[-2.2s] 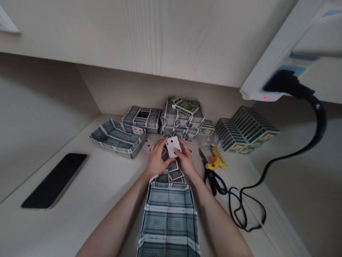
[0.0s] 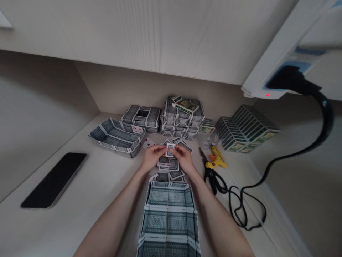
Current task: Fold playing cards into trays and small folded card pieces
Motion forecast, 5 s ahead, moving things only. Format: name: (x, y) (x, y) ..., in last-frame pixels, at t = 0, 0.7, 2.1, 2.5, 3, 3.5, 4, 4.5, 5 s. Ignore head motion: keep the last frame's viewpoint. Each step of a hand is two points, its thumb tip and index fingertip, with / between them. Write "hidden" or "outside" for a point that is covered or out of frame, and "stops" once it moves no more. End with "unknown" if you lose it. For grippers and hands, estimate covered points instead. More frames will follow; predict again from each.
right hand: (172, 151)/(172, 149) (172, 151)/(169, 150) (172, 151)/(170, 152) (171, 151)/(170, 151) (172, 152)/(172, 153) (173, 152)/(174, 155) (175, 148)/(173, 151) (175, 150)/(175, 153) (173, 150)/(173, 160)

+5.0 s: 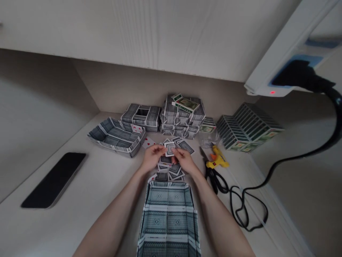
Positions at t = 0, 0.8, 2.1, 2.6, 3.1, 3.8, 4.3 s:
spade playing card with grey patterned back: (169, 149) (169, 150) (169, 155) (169, 156) (169, 153) (169, 153) (170, 155)
left hand: (168, 150)/(167, 151) (168, 150)/(165, 152) (168, 150)/(165, 157) (168, 152)/(167, 159) (166, 148)/(165, 155) (168, 150)/(168, 147) (168, 150)/(167, 150)
right hand: (173, 150)/(173, 160) (172, 151)/(173, 160) (172, 153)/(175, 158) (172, 151)/(174, 157) (170, 153)/(173, 154) (172, 150)/(173, 151) (172, 151)/(175, 154)

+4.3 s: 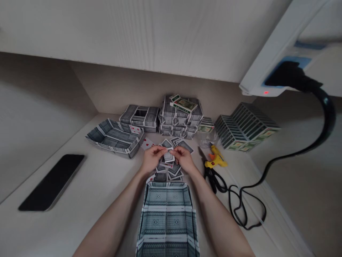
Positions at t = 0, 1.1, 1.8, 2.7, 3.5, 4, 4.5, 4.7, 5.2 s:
left hand: (167, 150)/(166, 150) (163, 146)/(163, 145) (163, 148)/(163, 151) (166, 150)/(164, 154) (166, 149)/(163, 156) (165, 149)/(163, 156) (161, 145)/(161, 156) (162, 146)/(162, 157) (164, 147)/(164, 158)
right hand: (171, 151)/(173, 154) (167, 155)/(165, 153) (166, 158)/(168, 159) (167, 154)/(169, 161) (163, 162)/(165, 159) (164, 161)/(166, 161) (170, 152)/(169, 158) (170, 154)/(169, 158) (170, 155)/(170, 160)

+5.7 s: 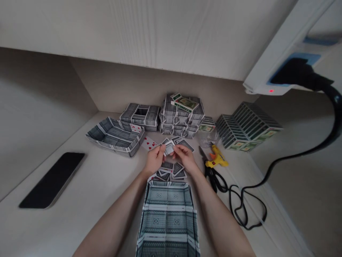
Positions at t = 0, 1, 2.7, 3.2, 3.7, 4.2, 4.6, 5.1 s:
left hand: (164, 148)/(165, 157) (170, 154)/(170, 162) (167, 151)/(166, 159) (168, 152)/(165, 160) (168, 150)/(166, 159) (167, 148)/(166, 157) (166, 148)/(165, 158) (164, 147)/(164, 146)
right hand: (175, 149)/(173, 151) (177, 147)/(179, 154) (172, 154)/(172, 153) (171, 154)/(173, 155) (172, 151)/(173, 154) (168, 155)/(170, 159) (167, 157)/(169, 161) (175, 148)/(175, 155)

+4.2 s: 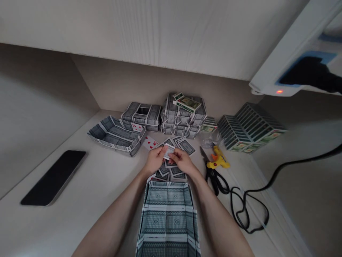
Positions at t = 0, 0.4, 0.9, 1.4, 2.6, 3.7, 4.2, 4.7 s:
spade playing card with grey patterned back: (168, 152) (169, 152) (166, 148) (161, 148) (162, 153) (160, 154) hidden hidden
red-suit playing card with grey patterned back: (187, 147) (187, 147) (187, 147) (185, 145) (185, 143) (180, 151) (180, 143) (173, 153)
left hand: (168, 148)/(167, 157) (167, 148)/(166, 157) (165, 146)/(165, 146) (159, 148)/(163, 140) (158, 152)/(165, 150) (161, 153)/(167, 151) (176, 164)/(172, 140) (173, 159)/(168, 139)
right hand: (169, 155)/(171, 158) (168, 156)/(170, 161) (176, 148)/(177, 155) (183, 150)/(187, 143) (184, 144)/(189, 139) (184, 144)/(187, 138) (185, 144)/(181, 139) (176, 147)/(172, 144)

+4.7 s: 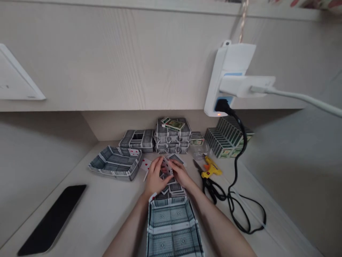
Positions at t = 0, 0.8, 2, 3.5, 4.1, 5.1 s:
left hand: (170, 175)/(163, 157) (164, 167)/(161, 161) (166, 168)/(165, 169) (166, 168)/(165, 170) stops
right hand: (171, 163)/(168, 161) (167, 165)/(166, 165) (167, 167)/(171, 170) stops

